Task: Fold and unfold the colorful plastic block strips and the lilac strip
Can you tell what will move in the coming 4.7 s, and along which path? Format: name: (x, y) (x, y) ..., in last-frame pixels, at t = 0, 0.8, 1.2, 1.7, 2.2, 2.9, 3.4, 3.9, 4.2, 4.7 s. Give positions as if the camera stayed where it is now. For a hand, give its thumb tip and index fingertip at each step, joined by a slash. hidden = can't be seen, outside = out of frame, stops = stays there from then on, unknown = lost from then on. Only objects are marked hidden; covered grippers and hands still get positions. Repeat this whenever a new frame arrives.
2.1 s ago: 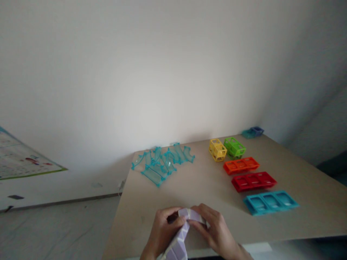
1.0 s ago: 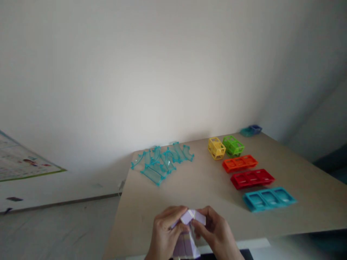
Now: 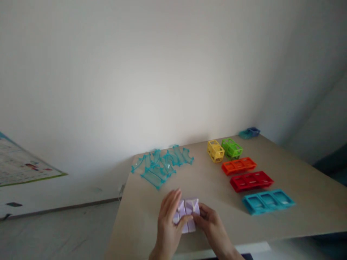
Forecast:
lilac folding block strip: (187, 214) (184, 201) (181, 206) (182, 207) (183, 198) (188, 197) (186, 199) (186, 205) stops
left hand: (187, 214)/(180, 193) (176, 209)/(173, 195) (171, 195)/(172, 192) (172, 202)/(171, 190) (169, 196)/(172, 191) (178, 211)/(180, 199) (155, 186)/(148, 180) (155, 183)/(145, 178) (150, 180)/(146, 177) unknown
right hand: (191, 212)/(186, 207) (196, 200)/(194, 192) (189, 210)/(192, 210) (196, 203)/(196, 187) (197, 209)/(191, 204) (203, 209)/(196, 199) (196, 213)/(189, 200) (199, 193)/(196, 186) (193, 165)/(191, 161) (191, 168)/(188, 167)

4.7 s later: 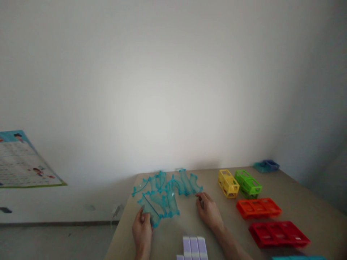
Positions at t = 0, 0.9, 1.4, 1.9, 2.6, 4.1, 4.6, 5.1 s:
long wavy teal track: (157, 204) (166, 214) (172, 207) (187, 210) (191, 216) (196, 223) (197, 232) (197, 232)
straight teal track: (155, 212) (156, 221) (152, 223) (152, 221) (152, 210) (153, 226) stops
curved teal track: hidden hidden hidden hidden hidden (160, 198) (162, 192) (159, 189)
right hand: (199, 200)/(195, 198) (175, 218)/(174, 216) (179, 202)/(182, 213) (196, 210)/(198, 220) (196, 205)/(197, 216) (195, 212)/(197, 222) (199, 201)/(198, 209) (175, 187)/(181, 180)

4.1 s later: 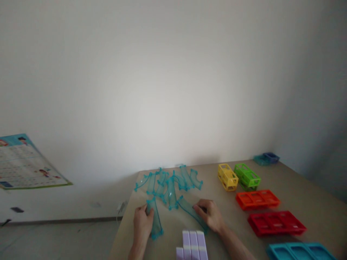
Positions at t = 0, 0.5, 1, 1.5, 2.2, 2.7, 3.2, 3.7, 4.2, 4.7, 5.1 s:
curved teal track: (162, 194) (163, 188) (160, 185) (159, 210) (160, 228) (163, 197) (172, 211) (185, 232) (221, 201) (215, 187) (217, 188)
curved teal track: (179, 182) (179, 182) (178, 181) (181, 188) (184, 214) (200, 216) (201, 225) (190, 232) (221, 199) (215, 185) (217, 187)
left hand: (153, 208)/(150, 207) (174, 195)/(172, 189) (165, 187)/(165, 187) (163, 207)/(163, 207) (163, 215)/(164, 216) (169, 192)/(163, 185) unknown
right hand: (195, 205)/(198, 215) (199, 195)/(199, 203) (176, 183)/(182, 176) (185, 186)/(184, 191) (188, 219)/(185, 213) (203, 221)/(199, 213) (202, 226)/(192, 221) (190, 248)/(191, 219) (216, 210)/(226, 196) (212, 192)/(221, 186) (187, 189)/(192, 177)

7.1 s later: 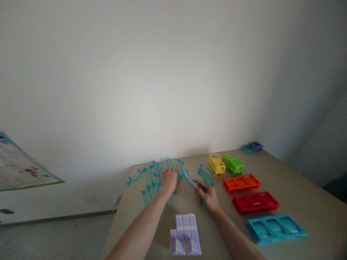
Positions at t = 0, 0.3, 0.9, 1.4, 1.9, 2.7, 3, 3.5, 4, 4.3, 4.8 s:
long wavy teal track: (193, 186) (195, 184) (192, 186) (193, 186) (167, 179) (160, 186) (158, 188) (169, 204) (177, 208) (173, 205) (177, 187)
long wavy teal track: (170, 165) (164, 165) (150, 170) (151, 177) (150, 182) (151, 183) (145, 191) (163, 205) (172, 206) (173, 205) (176, 188)
left hand: (178, 176)/(176, 172) (168, 171)/(170, 170) (150, 179)/(147, 176) (150, 184)/(146, 180) (153, 194)/(153, 186) (156, 195)/(154, 192) (153, 197)/(153, 197) (170, 210)/(171, 209) (182, 232)/(181, 214) (178, 232)/(179, 212) (171, 221)/(167, 205)
right hand: (194, 186)/(192, 181) (195, 184)/(193, 180) (193, 186)/(192, 181) (195, 184)/(193, 180) (171, 169)/(165, 175) unknown

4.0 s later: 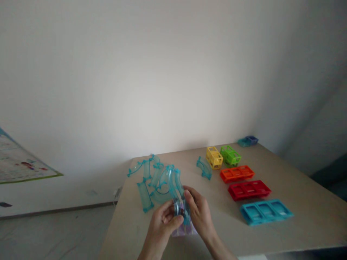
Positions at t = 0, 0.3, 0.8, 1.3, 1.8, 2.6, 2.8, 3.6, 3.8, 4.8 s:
long wavy teal track: (179, 194) (175, 190) (178, 176) (189, 164) stops
long wavy teal track: (174, 192) (174, 191) (177, 177) (188, 165) stops
arched teal track: (160, 196) (160, 196) (160, 196) (160, 196) (160, 196) (152, 204) (151, 206) (142, 209) (143, 209) (145, 215)
arched teal track: hidden hidden (161, 177) (161, 177) (161, 177) (161, 177) (158, 184) (165, 171) (167, 169) (174, 203)
left hand: (182, 215)/(181, 200) (180, 215)/(180, 198) (173, 206)/(168, 193) (163, 214)/(162, 212) (164, 214)/(164, 215) (159, 207)/(161, 215) (160, 207)/(161, 214) (152, 209)/(152, 207) (153, 209)/(150, 204) (152, 206)/(153, 202)
right hand: (185, 191)/(180, 188) (181, 208)/(180, 189) (184, 185)/(183, 176) (187, 169)/(189, 170) (168, 195)/(166, 184) (164, 198)/(164, 202) (169, 194)/(159, 185) (167, 171)/(164, 171) (174, 165)/(172, 168) (174, 185)/(170, 187)

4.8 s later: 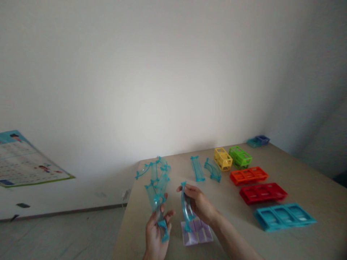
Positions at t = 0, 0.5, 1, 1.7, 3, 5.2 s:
arched teal track: (161, 218) (165, 232) (166, 232) (164, 226) (173, 226) (188, 180)
arched teal track: (187, 207) (175, 227) (183, 232) (191, 212) (177, 225) (191, 178)
straight teal track: (163, 185) (163, 185) (163, 185) (163, 185) (163, 185) (176, 203)
left hand: (161, 209)/(162, 206) (163, 215)/(166, 217) (165, 216)/(168, 209) (168, 208)/(173, 198) (166, 206)/(176, 207) (168, 210)/(167, 223)
right hand: (183, 188)/(179, 190) (170, 206)/(169, 204) (175, 202)/(177, 215) (192, 210)/(194, 215) unknown

